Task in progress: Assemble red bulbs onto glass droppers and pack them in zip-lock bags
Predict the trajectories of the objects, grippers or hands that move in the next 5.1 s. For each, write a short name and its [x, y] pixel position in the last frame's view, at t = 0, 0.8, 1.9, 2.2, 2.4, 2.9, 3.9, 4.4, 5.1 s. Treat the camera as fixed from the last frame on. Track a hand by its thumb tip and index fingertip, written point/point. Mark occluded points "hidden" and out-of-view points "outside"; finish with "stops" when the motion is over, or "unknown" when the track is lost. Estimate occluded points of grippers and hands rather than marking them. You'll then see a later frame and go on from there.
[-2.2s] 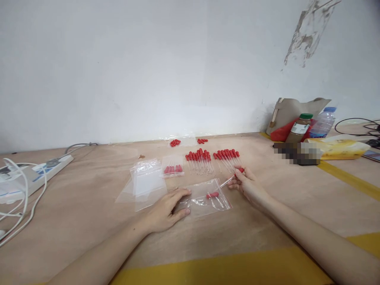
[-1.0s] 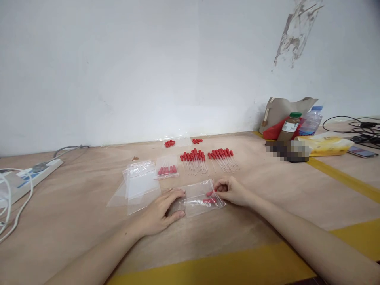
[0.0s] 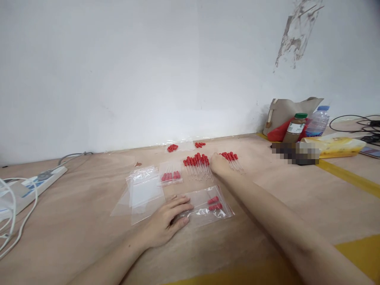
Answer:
red-bulb glass dropper: hidden [234, 179] [210, 200] [208, 202] [207, 204] [207, 204] [207, 204] [207, 204] hidden
red-bulb glass dropper: hidden hidden hidden hidden hidden hidden [235, 177] [216, 193] [205, 200]
left hand: [187, 219]/[195, 207] [185, 213]/[195, 208] [188, 217]/[193, 199] [187, 217]/[193, 200] [187, 218]/[192, 200] [188, 217]/[193, 212] [188, 217]/[195, 207] [188, 217]/[194, 200] [188, 217]/[194, 203]
right hand: [213, 160]/[213, 158] [231, 175]/[238, 168] [221, 200]/[217, 194] [224, 199]/[219, 198] [223, 197]/[217, 200] [222, 160]/[223, 159] [232, 172]/[237, 164] [224, 185]/[223, 186] [217, 194]/[221, 191]

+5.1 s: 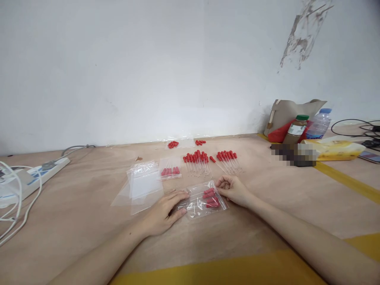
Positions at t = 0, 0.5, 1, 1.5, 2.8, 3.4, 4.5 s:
clear zip-lock bag: [202, 199] [202, 200] [203, 200] [203, 200] [202, 198] [204, 196] [174, 166]
red-bulb glass dropper: hidden hidden [232, 167] [229, 177] [201, 191] [201, 190] hidden
left hand: [186, 210]/[192, 197] [186, 210]/[189, 205] [185, 210]/[191, 202] [185, 210]/[191, 199] [186, 210]/[193, 198] [185, 209]/[192, 197] [176, 162]/[174, 157]
right hand: [214, 190]/[218, 188] [217, 163]/[217, 161] [227, 163]/[234, 152] [227, 173]/[236, 170] [214, 185]/[213, 187] [213, 188]/[217, 194] [219, 191]/[219, 190]

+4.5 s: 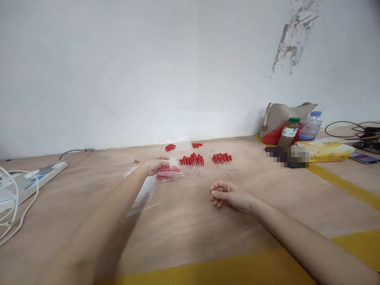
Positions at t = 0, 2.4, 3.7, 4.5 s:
clear zip-lock bag: [144, 194] [195, 203] [199, 201] [197, 201]
red-bulb glass dropper: hidden hidden [215, 188] [210, 198]
left hand: [171, 165]/[170, 160] [184, 229]/[195, 210] [184, 213]/[190, 197] [184, 213]/[191, 199]
right hand: [212, 193]/[213, 192] [215, 159]/[219, 163] [221, 181]/[224, 181] [218, 203]/[219, 198]

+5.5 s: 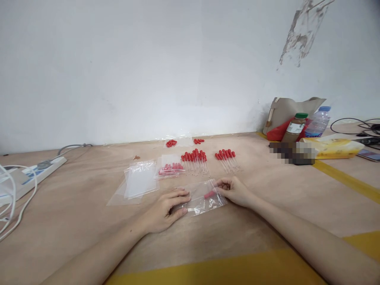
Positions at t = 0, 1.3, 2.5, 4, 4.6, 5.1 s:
red-bulb glass dropper: hidden hidden [226, 180] [202, 196] stops
red-bulb glass dropper: hidden hidden hidden hidden [229, 165] [222, 179]
right hand: [214, 191]/[214, 192] [224, 157]/[227, 159] [229, 174]/[231, 172] [219, 158]/[223, 157] [225, 164]/[232, 149] [225, 174]/[228, 173]

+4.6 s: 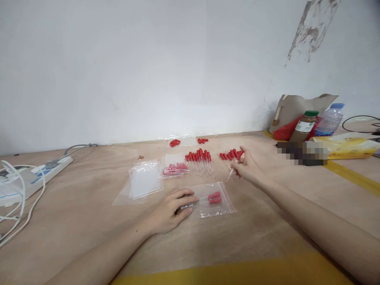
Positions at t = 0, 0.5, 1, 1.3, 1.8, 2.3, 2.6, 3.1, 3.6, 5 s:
red-bulb glass dropper: [235, 165] [228, 180] [214, 193] [207, 194] [207, 197] [207, 197] [207, 197] [207, 197] hidden hidden
red-bulb glass dropper: hidden hidden hidden hidden hidden hidden [228, 159] [233, 177] [222, 183] [207, 195]
right hand: [231, 164]/[238, 148] [231, 174]/[233, 173] [223, 193]/[223, 189] [216, 185]/[218, 188] [230, 173]/[232, 172] [223, 161]/[223, 155] [226, 159]/[228, 145] [233, 171]/[240, 170] [228, 180]/[229, 179] [223, 159]/[224, 157]

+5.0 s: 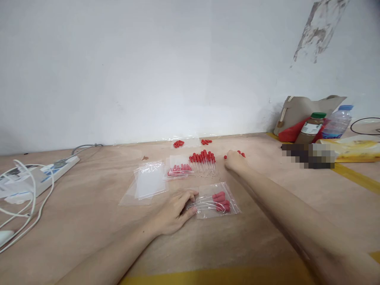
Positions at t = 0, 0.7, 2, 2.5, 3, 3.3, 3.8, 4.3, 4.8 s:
red-bulb glass dropper: hidden [249, 176] [224, 189] [212, 193] hidden hidden hidden hidden hidden
left hand: [197, 208]/[197, 205] [196, 210]/[204, 199] [196, 210]/[202, 194] [197, 210]/[204, 195] [197, 209]/[203, 193] [197, 210]/[204, 193] [197, 210]/[203, 193] [198, 213]/[208, 200] [198, 212]/[206, 198]
right hand: [228, 160]/[229, 158] [249, 164]/[249, 167] [230, 189]/[233, 186] [224, 187]/[219, 186] [221, 185]/[221, 189] [218, 191]/[221, 192] [226, 183]/[230, 186] [224, 188]/[225, 189] [223, 187]/[226, 192]

